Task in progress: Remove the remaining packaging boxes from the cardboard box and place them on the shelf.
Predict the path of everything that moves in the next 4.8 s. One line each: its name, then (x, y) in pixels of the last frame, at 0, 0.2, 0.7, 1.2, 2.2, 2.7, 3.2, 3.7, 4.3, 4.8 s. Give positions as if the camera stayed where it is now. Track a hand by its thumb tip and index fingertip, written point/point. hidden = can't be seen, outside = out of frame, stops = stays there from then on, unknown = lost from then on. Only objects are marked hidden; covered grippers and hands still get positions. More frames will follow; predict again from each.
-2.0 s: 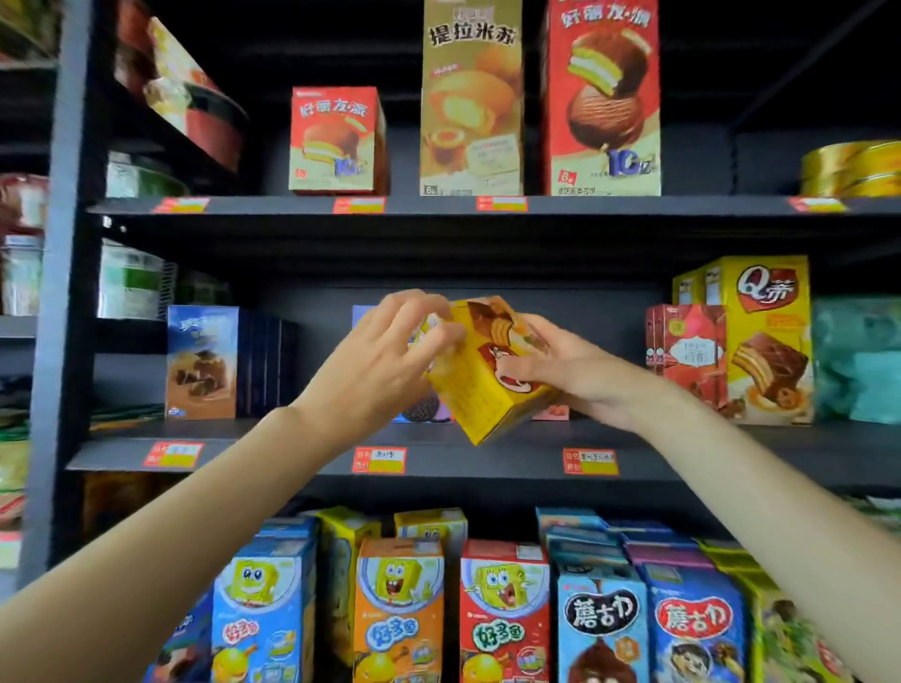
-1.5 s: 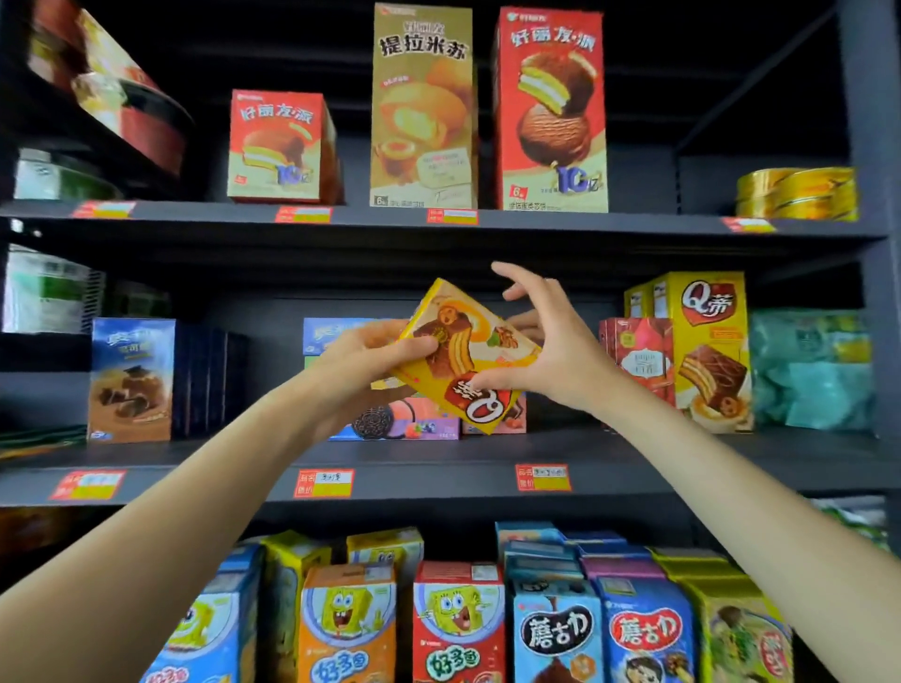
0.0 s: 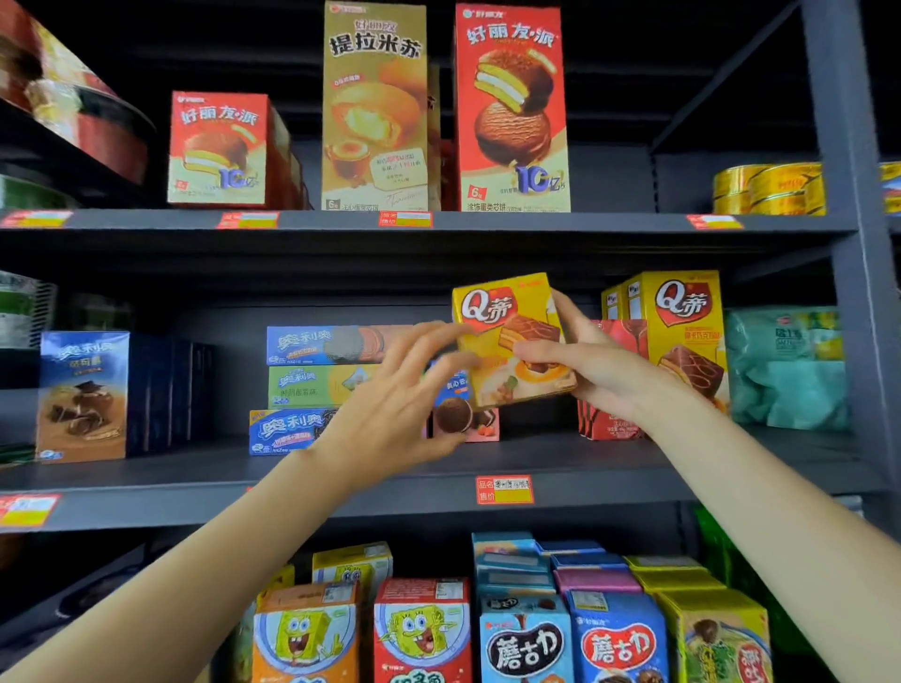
small yellow Q cake box: (512, 339) (515, 345) (546, 369) (547, 383) (538, 400) (524, 404) stops
left hand: (471, 425)/(476, 354) (472, 363)/(436, 307) (531, 391)/(514, 320) (471, 364)/(471, 345) (485, 400)/(487, 356) (450, 376)/(458, 347) outside unknown
right hand: (510, 350)/(514, 287) (514, 361)/(527, 274) (541, 371)/(515, 313) (542, 380)/(519, 347) (533, 392)/(515, 370) (472, 355)/(461, 330) outside unknown

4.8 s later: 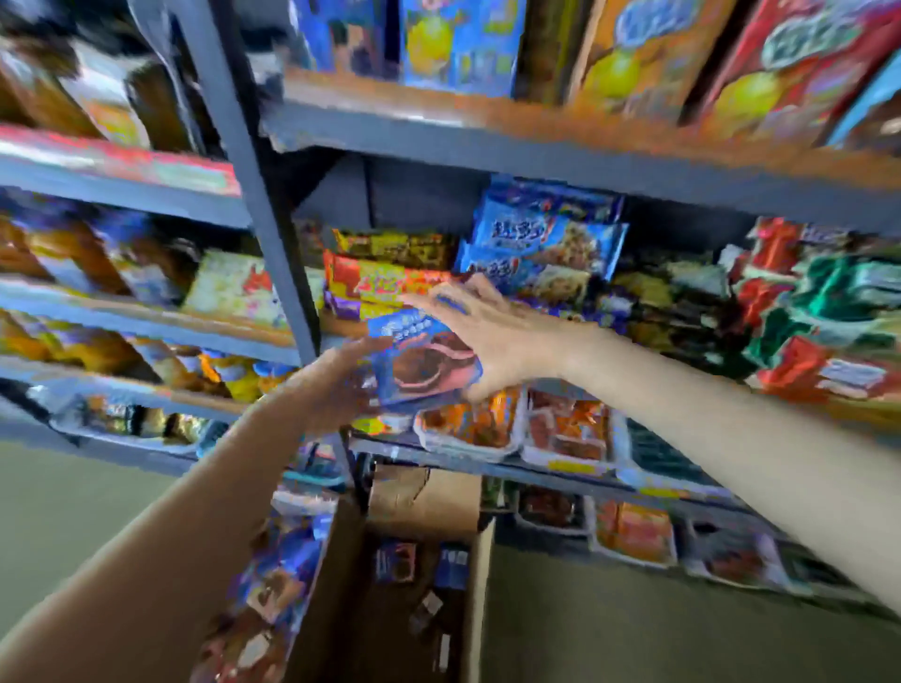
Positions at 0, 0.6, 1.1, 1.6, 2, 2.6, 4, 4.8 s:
blue and pink Oreo cake box: (424, 358) hidden hidden hidden hidden hidden outside outside

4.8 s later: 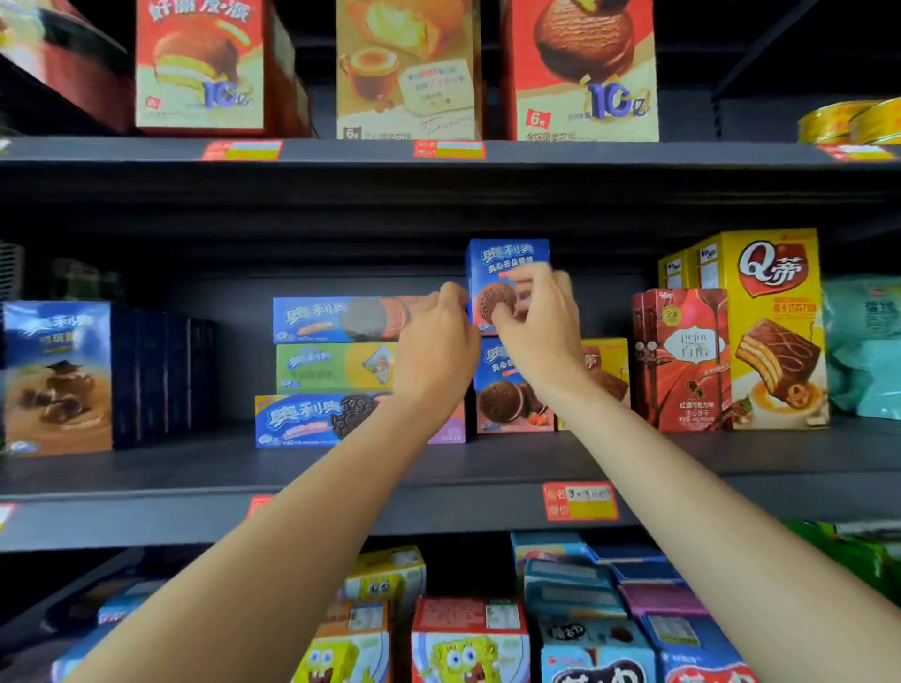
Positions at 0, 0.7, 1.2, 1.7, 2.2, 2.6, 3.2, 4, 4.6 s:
blue and pink Oreo cake box: hidden hidden hidden hidden hidden outside outside (376, 326) (479, 302)

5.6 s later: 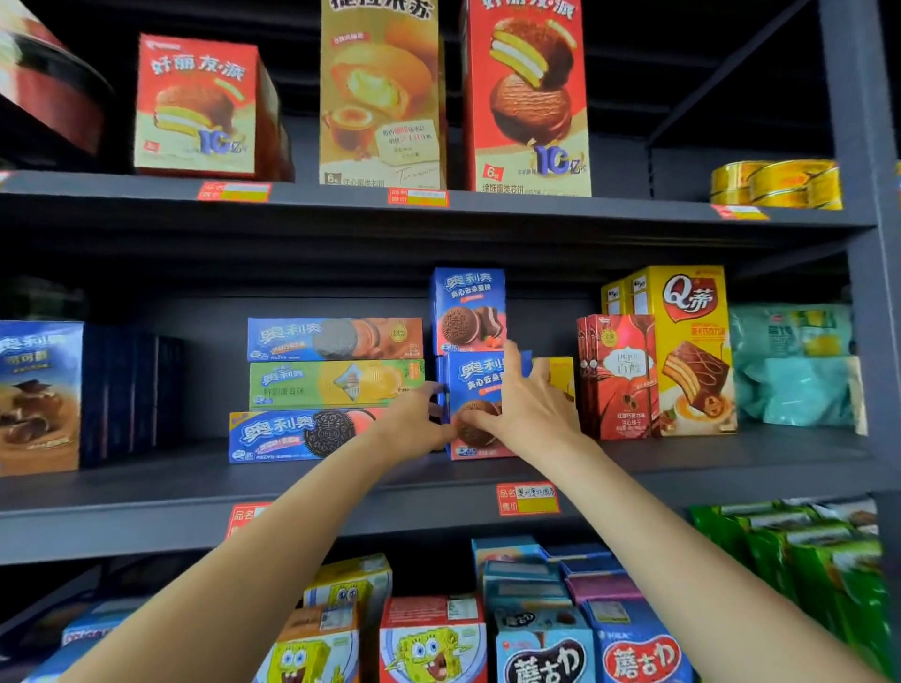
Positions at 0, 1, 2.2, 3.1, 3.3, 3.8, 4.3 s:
brown and gold Q cake box: hidden hidden hidden outside (407, 638) (540, 347) (580, 289)
left hand: (459, 432)/(445, 388) outside unknown
right hand: (460, 407)/(509, 335) outside unknown

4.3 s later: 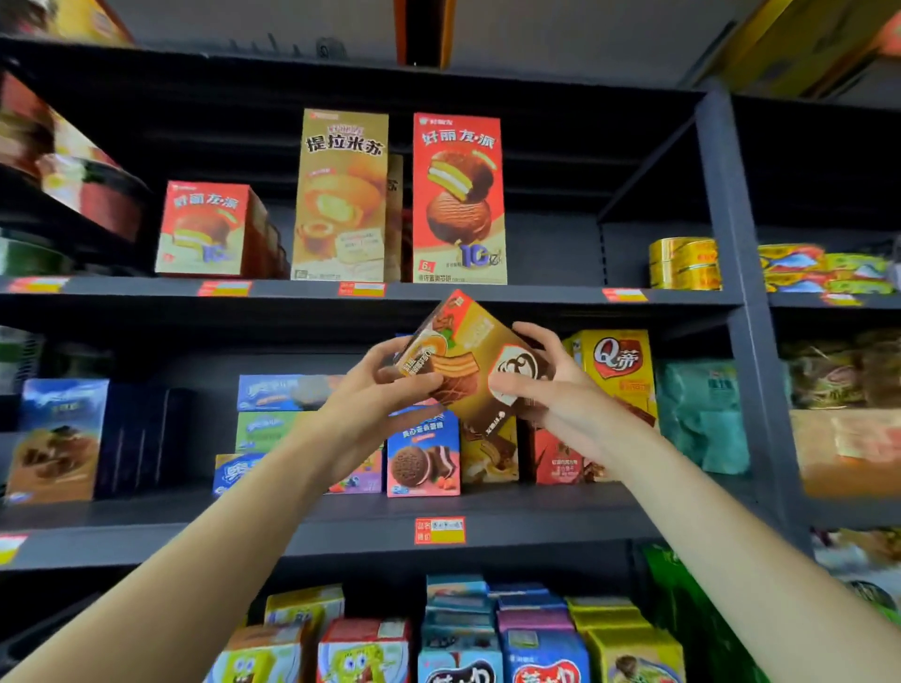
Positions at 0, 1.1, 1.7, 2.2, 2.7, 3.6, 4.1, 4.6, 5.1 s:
brown and gold Q cake box: (470, 363) (501, 449) (475, 459) stops
brown and gold Q cake box: hidden hidden hidden hidden hidden hidden outside (354, 382) (519, 442)
left hand: (442, 378)/(428, 343) (427, 437)/(440, 389) (370, 462)/(379, 423) outside unknown
right hand: (487, 380)/(501, 326) (499, 457)/(472, 406) (430, 380)/(426, 368) outside unknown

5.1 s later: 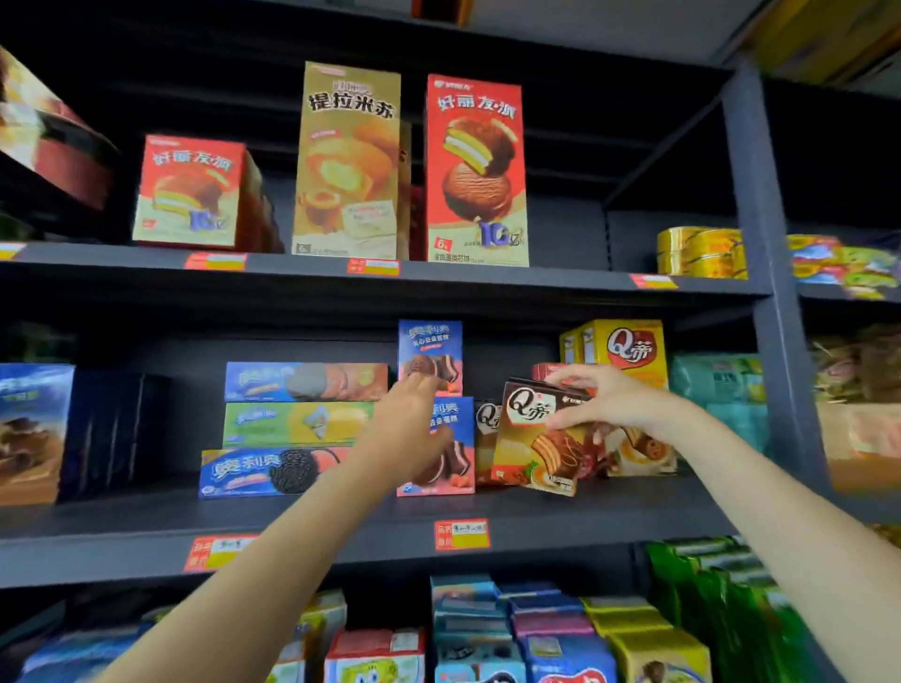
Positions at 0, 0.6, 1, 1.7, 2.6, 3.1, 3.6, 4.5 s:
brown and gold Q cake box: (543, 437) (520, 445) (519, 446) (447, 505) stops
blue chocolate Oreo cake box: hidden hidden hidden hidden hidden hidden outside (261, 379)
left hand: (446, 420)/(444, 375) (444, 437)/(450, 380) (444, 440)/(451, 382) (331, 537)/(332, 501) unknown
right hand: (544, 425)/(538, 386) (521, 443)/(510, 397) (518, 442)/(509, 398) (323, 526)/(320, 500) unknown

